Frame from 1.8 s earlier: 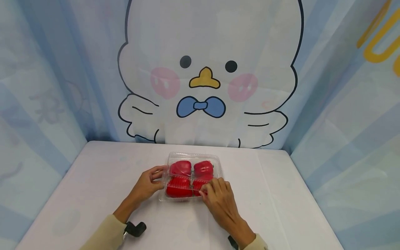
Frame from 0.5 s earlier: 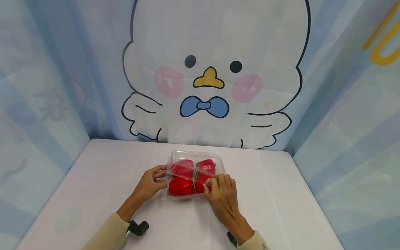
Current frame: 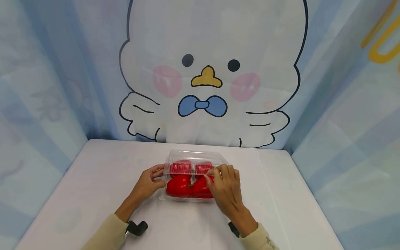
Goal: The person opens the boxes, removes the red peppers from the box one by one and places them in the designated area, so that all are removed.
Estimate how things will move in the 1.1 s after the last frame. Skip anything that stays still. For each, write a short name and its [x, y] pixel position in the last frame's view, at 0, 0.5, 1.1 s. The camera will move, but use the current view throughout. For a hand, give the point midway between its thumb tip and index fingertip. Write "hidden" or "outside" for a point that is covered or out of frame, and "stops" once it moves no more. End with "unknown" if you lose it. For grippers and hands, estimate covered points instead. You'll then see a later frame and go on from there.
clear plastic box lid: [194, 162] [195, 156] [194, 148]
right hand: [210, 172] [210, 161] [210, 148]

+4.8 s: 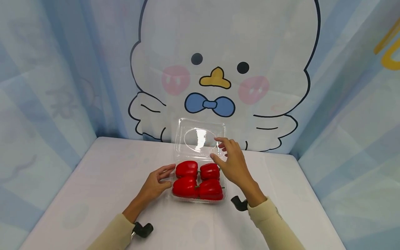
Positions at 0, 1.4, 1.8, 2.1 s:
right hand: [214, 148] [206, 184] stops

